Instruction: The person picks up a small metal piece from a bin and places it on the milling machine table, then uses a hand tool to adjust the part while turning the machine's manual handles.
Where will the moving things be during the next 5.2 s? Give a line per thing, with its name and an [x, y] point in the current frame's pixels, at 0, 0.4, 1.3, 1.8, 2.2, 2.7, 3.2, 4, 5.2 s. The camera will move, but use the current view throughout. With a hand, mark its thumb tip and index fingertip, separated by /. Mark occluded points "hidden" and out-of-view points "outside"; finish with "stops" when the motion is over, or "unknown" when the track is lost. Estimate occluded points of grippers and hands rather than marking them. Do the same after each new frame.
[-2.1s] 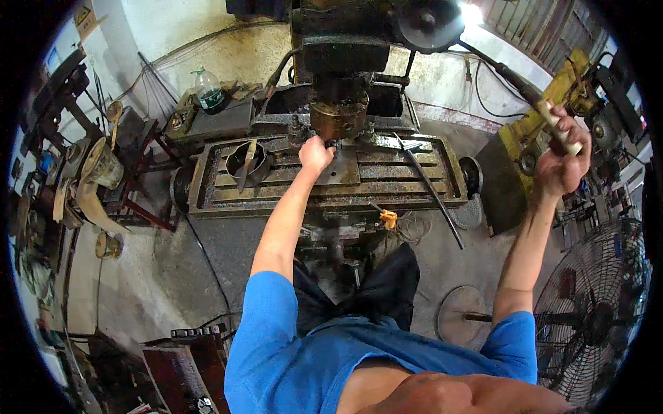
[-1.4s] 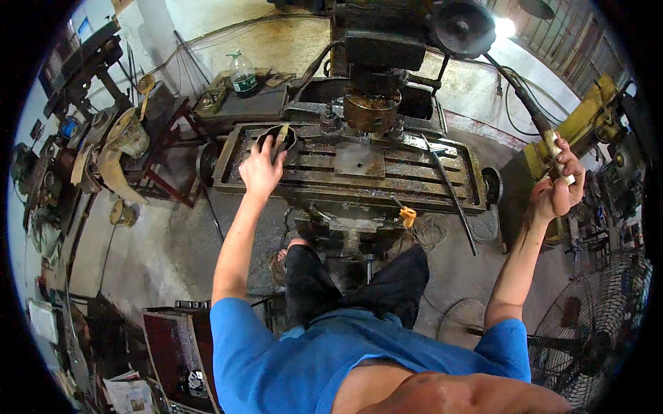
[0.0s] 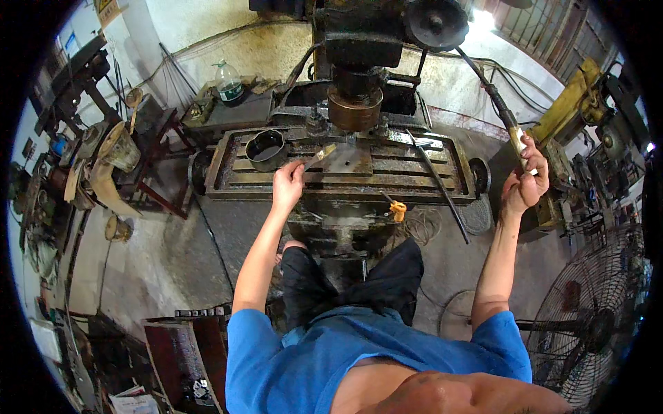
long black feed lever with pale grip: [501, 109] [494, 112] [510, 102] [532, 93] [535, 76] [538, 54] [539, 33] stops
small wooden-handled brush: [315, 159] [319, 162] [337, 152] [346, 145] [338, 140] [269, 142] [269, 148] stops
yellow air blow gun: [397, 209] [397, 209] [397, 209] [397, 209] [397, 209] [397, 209] [409, 202] [397, 162] [343, 238]
left hand: [301, 167]/[304, 166] [303, 170]/[305, 168] [323, 162]/[323, 156] [331, 155]/[331, 151] [323, 148]/[321, 143] [267, 160]/[262, 148] [231, 201]/[221, 191] [169, 359]/[163, 359] [168, 353]/[169, 351]
right hand: [524, 174]/[527, 168] [516, 176]/[515, 173] [537, 163]/[538, 152] [577, 114]/[567, 124] unknown

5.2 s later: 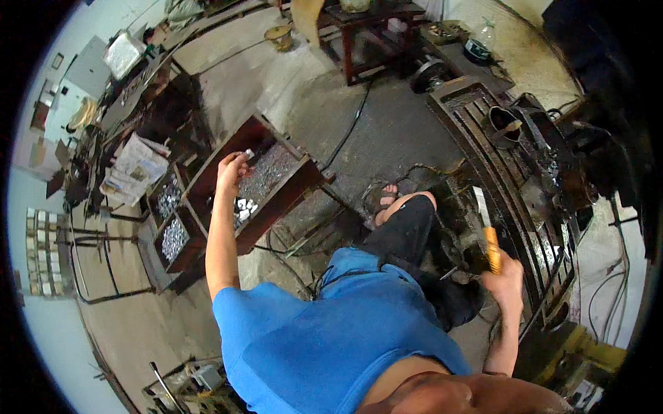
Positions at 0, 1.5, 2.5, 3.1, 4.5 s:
yellow air blow gun: [491, 244] [553, 287] [517, 267] stops
small metal piece: [248, 154] [534, 193] [543, 195] [542, 187] [538, 179]
left hand: [246, 157]/[247, 156] [531, 193]/[532, 184] [537, 195]/[542, 191] [538, 190]/[539, 178] [536, 186]/[532, 175]
right hand: [489, 272]/[493, 258] [543, 292]/[548, 276] [546, 310]/[551, 297] unknown

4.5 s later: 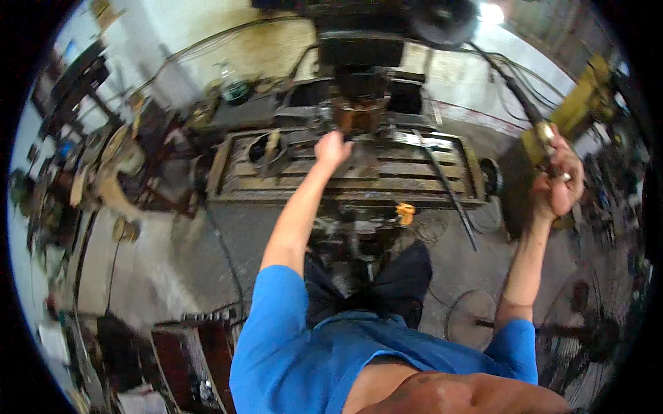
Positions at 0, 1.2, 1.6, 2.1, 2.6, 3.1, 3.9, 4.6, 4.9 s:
long black feed lever with pale grip: [526, 102] [509, 107] [520, 110] [528, 100] [551, 96] [576, 38] stops
yellow air blow gun: [405, 212] [405, 212] [405, 212] [405, 212] [405, 212] [405, 212] [418, 197] [378, 197] [380, 237]
small metal piece: hidden hidden hidden hidden [144, 315] [153, 257] [170, 278] [206, 254] [312, 203]
left hand: [352, 146]/[341, 142] [199, 385]/[192, 381] [200, 383]/[193, 378] [203, 386]/[201, 380] [141, 320]/[140, 313] [148, 260]/[147, 250] [168, 273]/[166, 271] [199, 244]/[203, 245] [309, 195]/[313, 197]
right hand: [560, 171]/[557, 168] [542, 168]/[538, 155] [555, 153]/[550, 139] [565, 136]/[563, 122] [585, 123]/[578, 105] [592, 180]/[596, 162] [413, 228]/[413, 204] [392, 224]/[397, 220] [400, 262]/[405, 256]

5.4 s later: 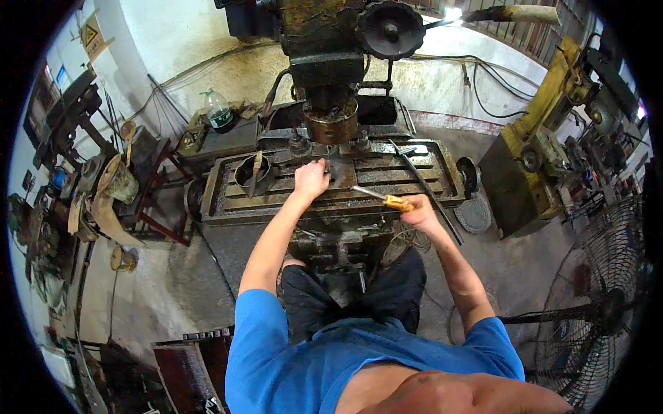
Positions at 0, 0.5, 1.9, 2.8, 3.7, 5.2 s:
long black feed lever with pale grip: [492, 13] [492, 13] [476, 88] [483, 81] [482, 99] [484, 99]
small wooden-handled brush: [255, 172] [255, 172] [255, 172] [255, 172] [255, 172] [310, 157]
yellow air blow gun: [397, 202] [388, 217] stops
small metal piece: [327, 168] [335, 156] [330, 155] [329, 155] [330, 156] hidden
left hand: [327, 174]/[322, 166] [334, 165]/[332, 157] [332, 159]/[320, 159] [332, 159]/[319, 160] [334, 159]/[319, 160] [301, 161]/[301, 159]
right hand: [403, 215]/[392, 207] [408, 232]/[406, 223] [525, 137]/[526, 133] [528, 126]/[533, 123] [519, 144]/[522, 141] [516, 147]/[517, 144]

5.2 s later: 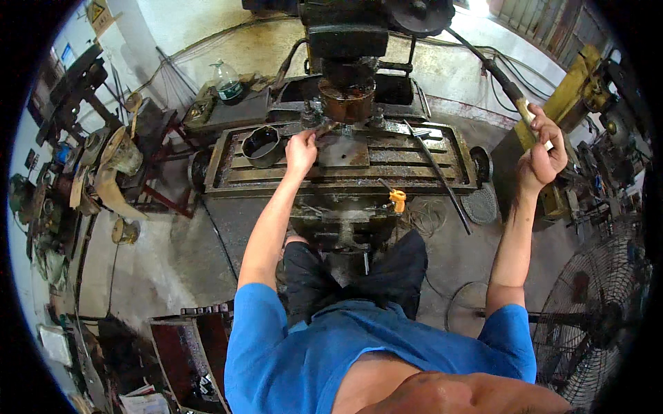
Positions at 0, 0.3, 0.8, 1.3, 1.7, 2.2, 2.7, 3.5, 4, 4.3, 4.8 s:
long black feed lever with pale grip: [510, 89] [502, 88] [494, 94] [485, 96] [489, 100] [489, 94] [528, 71] [551, 29] stops
small wooden-handled brush: [321, 131] [330, 134] [298, 136] [270, 138] [267, 143] stops
yellow air blow gun: [397, 199] [397, 199] [397, 199] [397, 199] [397, 199] [397, 199] [397, 199] [397, 199] [401, 198] [393, 177] [366, 158]
small metal piece: hidden hidden hidden hidden [160, 249] [195, 379] hidden hidden hidden hidden hidden
small metal piece: hidden hidden hidden hidden hidden hidden hidden [137, 299] [140, 271] [147, 262] [162, 256]
left hand: [312, 135]/[312, 133] [323, 132]/[324, 129] [287, 144]/[287, 140] [270, 157]/[262, 147] [166, 250]/[165, 249] [198, 382]/[191, 380] [207, 386]/[201, 386] [138, 301]/[132, 298] [143, 274]/[138, 271] [147, 267]/[144, 258] [155, 255]/[159, 247]
right hand: [538, 142]/[539, 139] [532, 148]/[535, 147] [522, 158]/[524, 156] [510, 162]/[514, 162] [532, 145]/[529, 133] [551, 117]/[544, 111] [573, 89]/[564, 69] [421, 213]/[417, 206] [398, 211]/[399, 204] [400, 200]/[401, 184] [377, 176]/[384, 174]

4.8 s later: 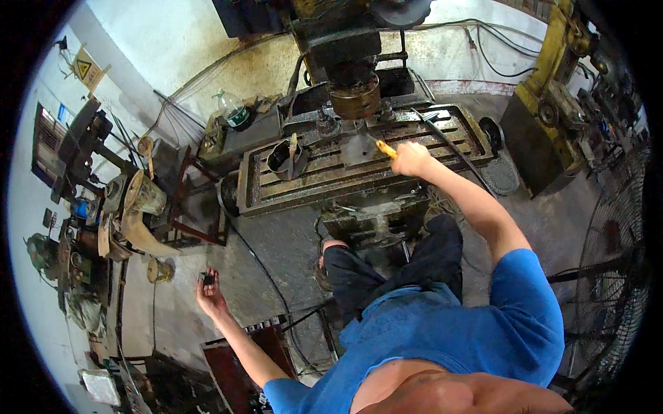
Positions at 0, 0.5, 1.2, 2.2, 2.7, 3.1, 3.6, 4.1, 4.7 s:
long black feed lever with pale grip: outside outside outside [471, 21] [471, 38] [472, 49] [477, 55] [490, 78] [478, 88]
yellow air blow gun: [386, 150] [400, 200] [417, 184] [424, 183] stops
small metal piece: [207, 279] [347, 174] [361, 142] [359, 130] [358, 130] [358, 131] [336, 152] [215, 356] hidden
left hand: [200, 279]/[203, 272] [343, 167]/[344, 169] [360, 147]/[357, 140] [362, 134]/[352, 131] [360, 135]/[349, 137] [362, 135]/[351, 137] [341, 160]/[336, 149] [219, 354]/[211, 350] [259, 398]/[254, 396]
right hand: [401, 165]/[407, 162] [426, 216]/[428, 209] [425, 187]/[425, 183] [563, 68]/[550, 40] [544, 80]/[541, 73] [537, 99]/[537, 97] [531, 108]/[530, 104] [530, 96]/[526, 79] [525, 95]/[520, 86]

